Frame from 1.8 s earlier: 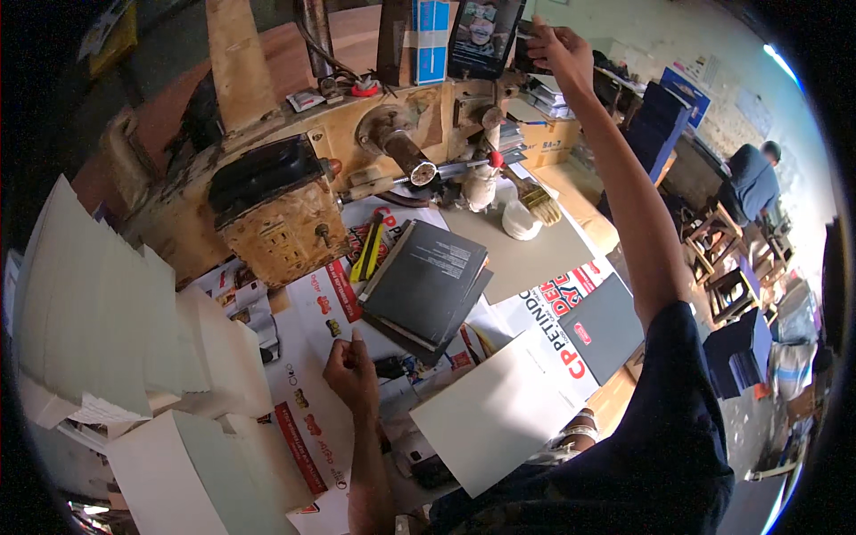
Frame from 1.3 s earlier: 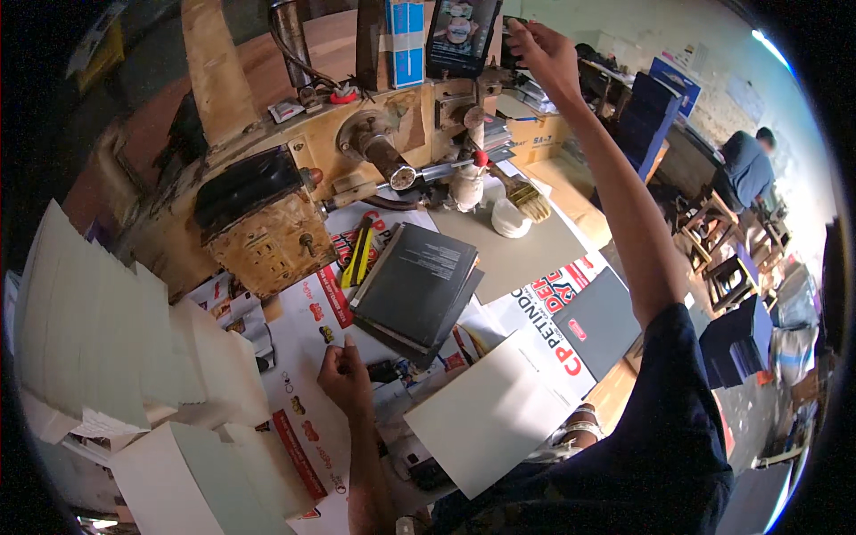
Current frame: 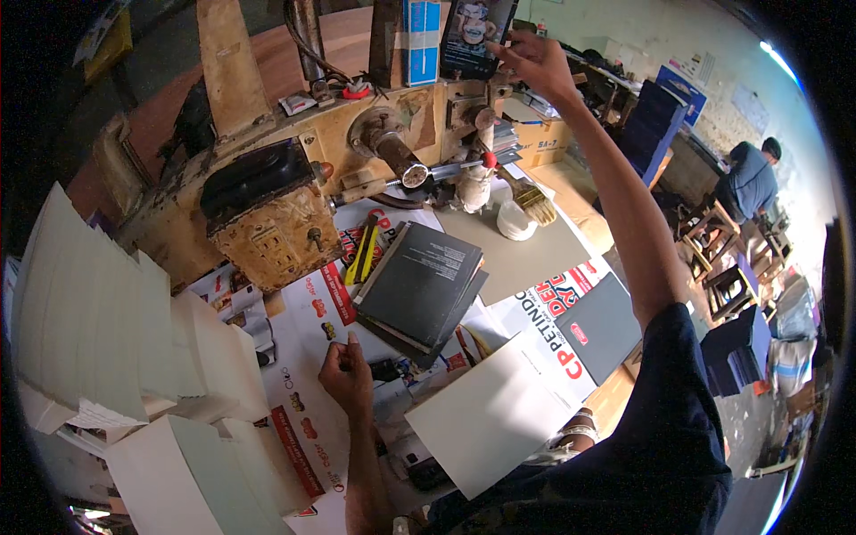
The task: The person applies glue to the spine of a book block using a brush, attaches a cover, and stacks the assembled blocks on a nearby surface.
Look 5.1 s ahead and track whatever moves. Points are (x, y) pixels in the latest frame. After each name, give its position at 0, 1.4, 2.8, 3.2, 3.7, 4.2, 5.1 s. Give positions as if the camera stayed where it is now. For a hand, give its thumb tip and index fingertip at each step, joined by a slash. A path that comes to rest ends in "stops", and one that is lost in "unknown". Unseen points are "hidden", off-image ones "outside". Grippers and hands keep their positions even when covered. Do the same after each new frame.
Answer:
right hand: (494, 49)/(504, 38) (537, 52)/(524, 6) (495, 101)/(501, 66) (487, 112)/(493, 76) (472, 99)/(474, 64) (493, 102)/(497, 68) (488, 110)/(492, 80)

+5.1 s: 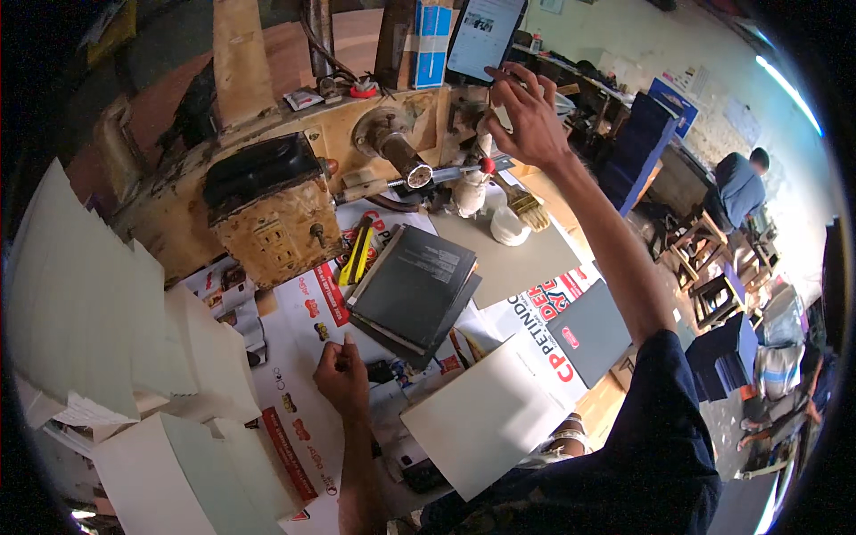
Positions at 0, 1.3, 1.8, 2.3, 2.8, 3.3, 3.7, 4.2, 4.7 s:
stack of white sewn book blocks: (488, 415) (488, 415) (488, 415) (488, 415) (488, 415) (488, 415) (488, 415) (481, 412) (489, 462)
left hand: (347, 335)/(348, 360) (348, 334)/(348, 360) (348, 335)/(348, 362) (348, 336)/(349, 362) (349, 336)/(349, 361) (342, 334)/(340, 358) (338, 392)/(338, 396) (449, 478)/(441, 470) (442, 510)/(426, 501)
right hand: (490, 116)/(495, 88) (460, 96)/(464, 60) (471, 94)/(478, 63) (494, 52)/(502, 30) (537, 67)/(549, 52) (618, 456)/(644, 425) (576, 374)/(576, 342) (551, 401)/(543, 384) (557, 461)/(549, 440)

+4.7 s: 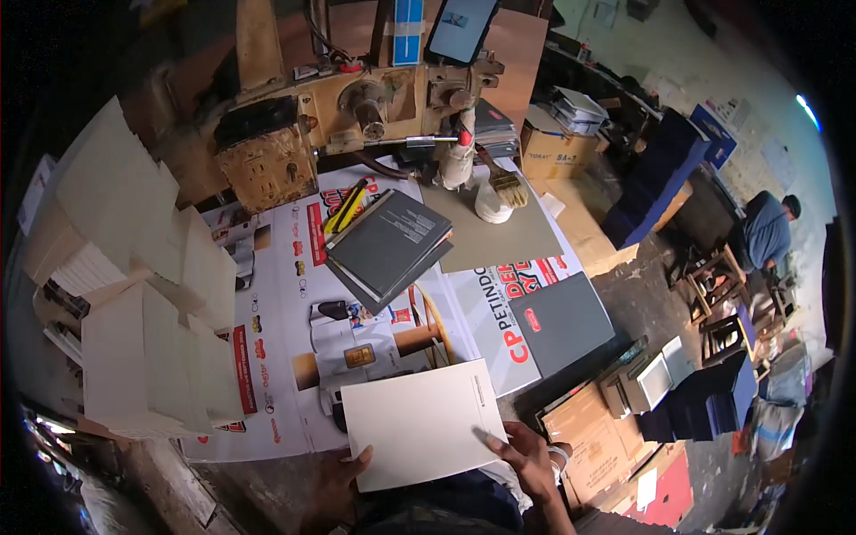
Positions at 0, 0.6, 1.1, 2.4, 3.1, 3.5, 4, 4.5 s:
stack of white sewn book blocks: (420, 423) (393, 367) (389, 382) (383, 401) (385, 404) (384, 397) (373, 366) (381, 366)
left hand: (366, 460)/(358, 451) (356, 420)/(343, 378) (348, 401)/(329, 368) (341, 415)/(322, 386) (346, 417)/(327, 388) (346, 417)/(328, 388) (356, 428)/(340, 388) (329, 390)/(330, 376)
right hand: (490, 443)/(494, 423) (449, 409)/(458, 340) (442, 391)/(447, 345) (440, 389)/(444, 349) (441, 395)/(449, 346) (441, 387)/(443, 347) (429, 401)/(443, 360) (424, 391)/(441, 374)

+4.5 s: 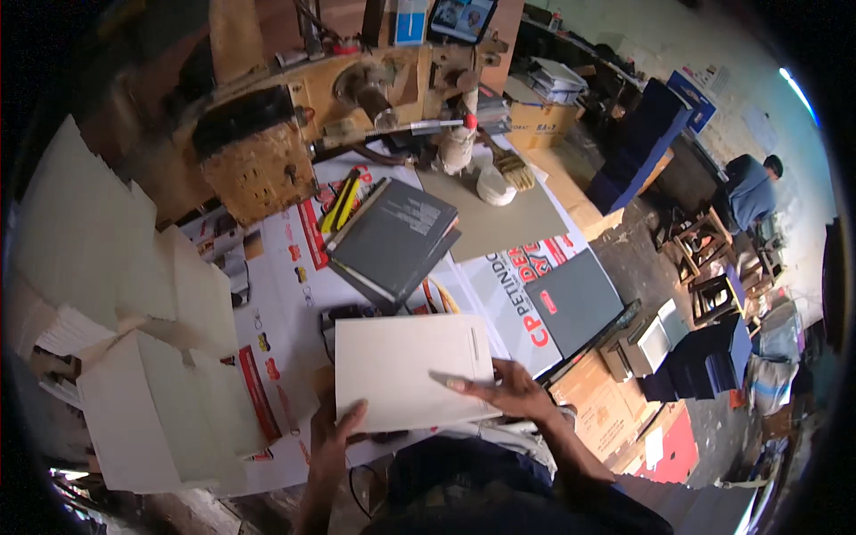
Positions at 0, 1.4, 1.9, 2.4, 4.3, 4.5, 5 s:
stack of white sewn book blocks: (412, 370) (442, 364) (434, 368) (416, 367) (425, 364) (422, 359) (437, 353)
left hand: (360, 404)/(354, 386) (396, 407)/(387, 336) (378, 405)/(383, 364) (397, 398)/(346, 334) (393, 402)/(362, 376) (410, 424)/(317, 312) (411, 392)/(392, 321)
right hand: (458, 389)/(467, 367) (499, 379)/(490, 310) (496, 404)/(495, 373) (572, 399)/(582, 329) (478, 388)/(509, 317) (468, 386)/(503, 312) (457, 389)/(475, 304)

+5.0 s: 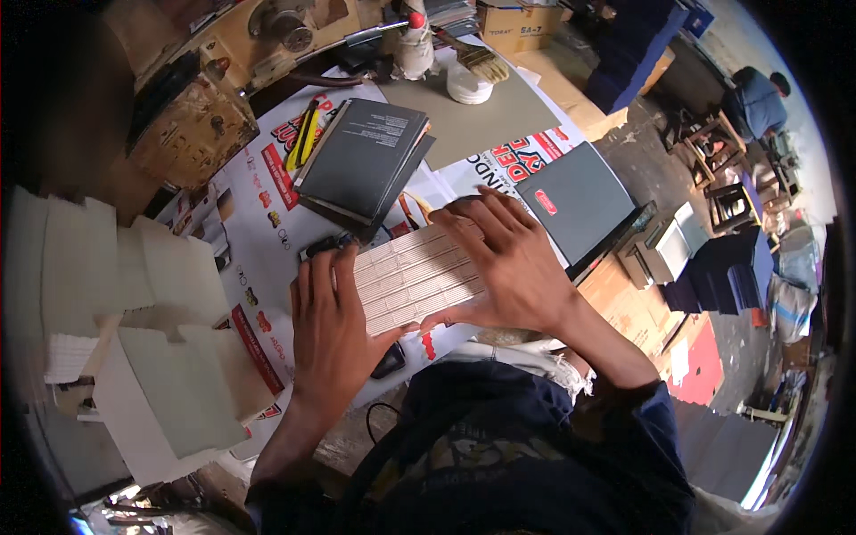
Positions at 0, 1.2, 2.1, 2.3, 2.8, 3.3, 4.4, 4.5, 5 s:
stack of white sewn book blocks: (412, 277) (421, 286) (432, 280) (417, 271) (426, 282) (423, 299) (394, 293) (395, 297) (403, 292)
left hand: (396, 324)/(355, 249) (411, 335)/(368, 266) (427, 325)/(362, 268) (420, 317)/(353, 266) (418, 324)/(368, 280) (406, 375)/(331, 256) (392, 342)/(368, 310) (389, 343)/(372, 314) (386, 335)/(370, 311)
right hand: (441, 315)/(444, 213) (510, 353)/(514, 218) (446, 320)/(453, 283) (434, 322)/(443, 267) (439, 323)/(447, 266) (436, 321)/(454, 252) (462, 318)/(465, 224) (456, 325)/(451, 237) (458, 320)/(460, 252)

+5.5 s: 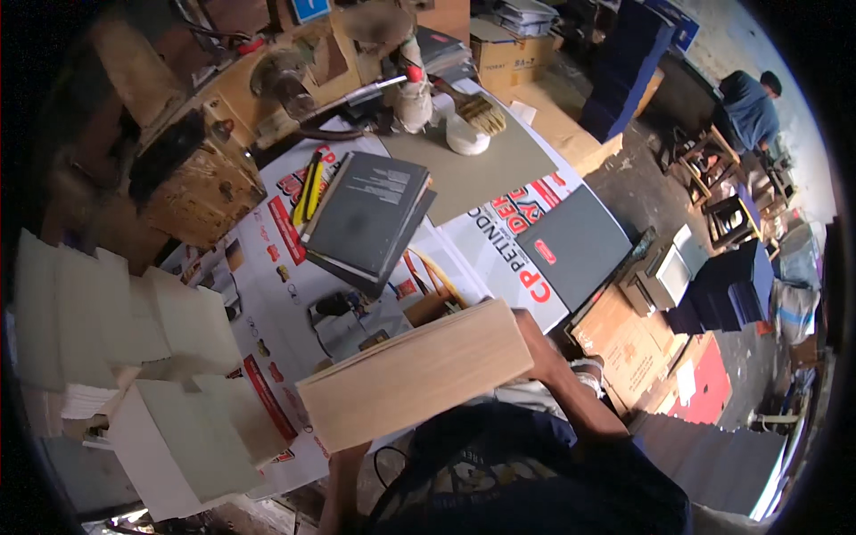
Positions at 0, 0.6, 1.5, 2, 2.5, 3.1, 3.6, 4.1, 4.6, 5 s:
stack of white sewn book blocks: (416, 374) (421, 350) (421, 359) stops
left hand: (385, 411)/(363, 386) (410, 394)/(376, 367) (408, 400)/(380, 379) unknown
right hand: (472, 377)/(471, 314) (467, 357)/(482, 325) outside outside outside (308, 49)/(273, 44) outside/(300, 527) (340, 110)/(339, 83) outside outside

